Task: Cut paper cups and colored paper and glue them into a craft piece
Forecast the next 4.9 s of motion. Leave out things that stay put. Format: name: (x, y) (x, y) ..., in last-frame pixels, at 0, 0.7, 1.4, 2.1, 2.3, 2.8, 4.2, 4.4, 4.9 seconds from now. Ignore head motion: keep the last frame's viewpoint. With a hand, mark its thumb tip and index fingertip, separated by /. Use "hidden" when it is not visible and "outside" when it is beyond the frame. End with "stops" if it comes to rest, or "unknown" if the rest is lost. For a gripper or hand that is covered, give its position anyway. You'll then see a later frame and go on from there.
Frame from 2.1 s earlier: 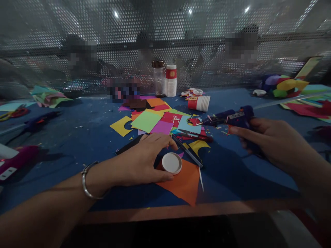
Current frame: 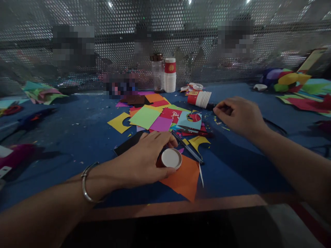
dark blue hot glue gun: (217, 108) (225, 107) stops
white paper cup base with orange paper attached: (174, 166) (167, 137) (170, 143) (169, 130) (168, 130) (167, 139) (168, 122) (167, 121) (171, 129)
left hand: (172, 166)/(175, 150) (160, 140)/(169, 127) (159, 147)/(176, 132) (168, 141)/(160, 114) (170, 136)/(160, 114) (166, 144)/(162, 114) (174, 129)/(171, 121) (172, 128)/(169, 119) (176, 140)/(171, 129)
right hand: (215, 111)/(217, 114) (178, 127)/(180, 133) (173, 130)/(180, 135) (176, 127)/(180, 131) (176, 129)/(179, 131) (174, 133)/(176, 132) (177, 127)/(182, 131) (180, 121)/(183, 128) (183, 115)/(186, 127)

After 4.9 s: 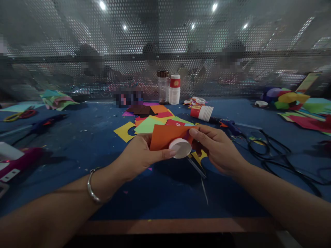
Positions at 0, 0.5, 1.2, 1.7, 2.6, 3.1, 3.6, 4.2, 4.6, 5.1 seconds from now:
white paper cup base with orange paper attached: (175, 142) (173, 140) (169, 134) (157, 123) (164, 128) (168, 133) (170, 133) (174, 136) stops
small red-handled scissors: hidden (195, 145) (195, 145) (194, 143) (199, 132) (195, 134) stops
left hand: (180, 154)/(174, 141) (178, 149)/(175, 137) (172, 140)/(171, 134) (160, 129)/(159, 125) (169, 136)/(166, 132) (174, 139)/(173, 132) (176, 138)/(175, 129) (181, 143)/(180, 136) (180, 142)/(179, 135) (180, 142)/(176, 135)
right hand: (188, 130)/(190, 141) (191, 131)/(192, 129) (193, 131)/(192, 133) (196, 140)/(198, 141) (196, 129)/(196, 131) (193, 131)/(198, 143) (193, 131)/(198, 143) (193, 131)/(200, 143) (194, 131)/(199, 143) (196, 133)/(198, 143)

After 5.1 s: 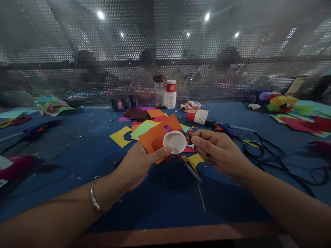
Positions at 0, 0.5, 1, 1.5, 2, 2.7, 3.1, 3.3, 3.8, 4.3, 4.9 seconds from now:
white paper cup base with orange paper attached: (169, 139) (168, 138) (168, 138) (168, 138) (166, 137) (168, 138) (164, 135) (163, 134) (165, 136) (164, 134) (172, 143)
left hand: (176, 147)/(173, 139) (173, 146)/(171, 138) (173, 146)/(171, 139) (171, 146)/(170, 139) (168, 143)/(168, 137) (169, 145)/(168, 140) (165, 140)/(163, 135) (165, 140)/(161, 135) (166, 141)/(165, 134) (164, 140)/(164, 132) (173, 151)/(171, 142)
right hand: (191, 137)/(193, 147) (191, 138)/(196, 149) (191, 138)/(197, 150) (191, 138)/(198, 150) (190, 140)/(197, 151) (189, 141)/(194, 152) (192, 139)/(197, 151) (193, 139)/(195, 149) (191, 143)/(191, 152) (192, 142)/(190, 150) (189, 145)/(187, 151)

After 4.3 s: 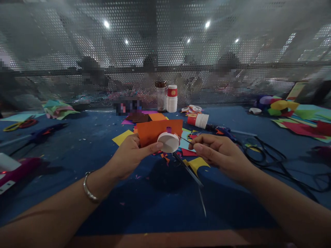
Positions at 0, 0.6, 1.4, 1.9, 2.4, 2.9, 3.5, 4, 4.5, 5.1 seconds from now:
white paper cup base with orange paper attached: (165, 138) (173, 147) (173, 146) (173, 147) (173, 144) (174, 145) (174, 144) (176, 147) (176, 147) (175, 145)
left hand: (166, 143)/(165, 136) (174, 154)/(172, 145) (172, 152)/(166, 138) (173, 153)/(164, 133) (175, 159)/(175, 150) (175, 158)/(174, 150) (175, 158)/(174, 150) (178, 163)/(178, 155) (180, 164)/(179, 152) (174, 156)/(172, 152)
right hand: (192, 145)/(191, 153) (189, 148)/(188, 155) (189, 149)/(192, 158) (188, 148)/(191, 159) (191, 148)/(193, 156) (191, 147)/(195, 157) (192, 147)/(200, 159) (192, 147)/(199, 159) (192, 147)/(194, 156) (194, 147)/(200, 159)

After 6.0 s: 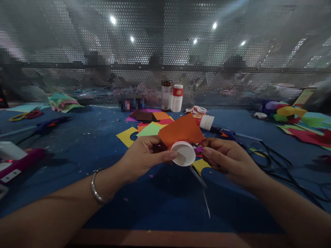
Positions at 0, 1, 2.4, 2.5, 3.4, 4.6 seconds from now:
white paper cup base with orange paper attached: (182, 145) (180, 146) (176, 142) (176, 142) hidden (184, 152)
small red-handled scissors: (201, 149) (199, 149) (199, 149) (199, 149) (197, 152) (197, 155)
left hand: (181, 155)/(177, 150) (177, 154)/(173, 146) (174, 150)/(169, 144) (174, 149)/(169, 144) unknown
right hand: (200, 149)/(203, 160) (199, 150)/(201, 162) (200, 150)/(199, 159) (200, 150)/(200, 159) (196, 152)/(195, 160) (196, 154)/(198, 165)

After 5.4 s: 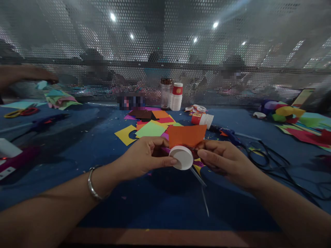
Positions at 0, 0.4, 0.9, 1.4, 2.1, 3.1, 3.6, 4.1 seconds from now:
left hand: (180, 164)/(175, 156) (178, 160)/(171, 157) (177, 158)/(170, 148) (179, 160)/(171, 152) (180, 159)/(171, 150) (179, 161)/(172, 151) (180, 165)/(175, 156) (179, 161)/(175, 152)

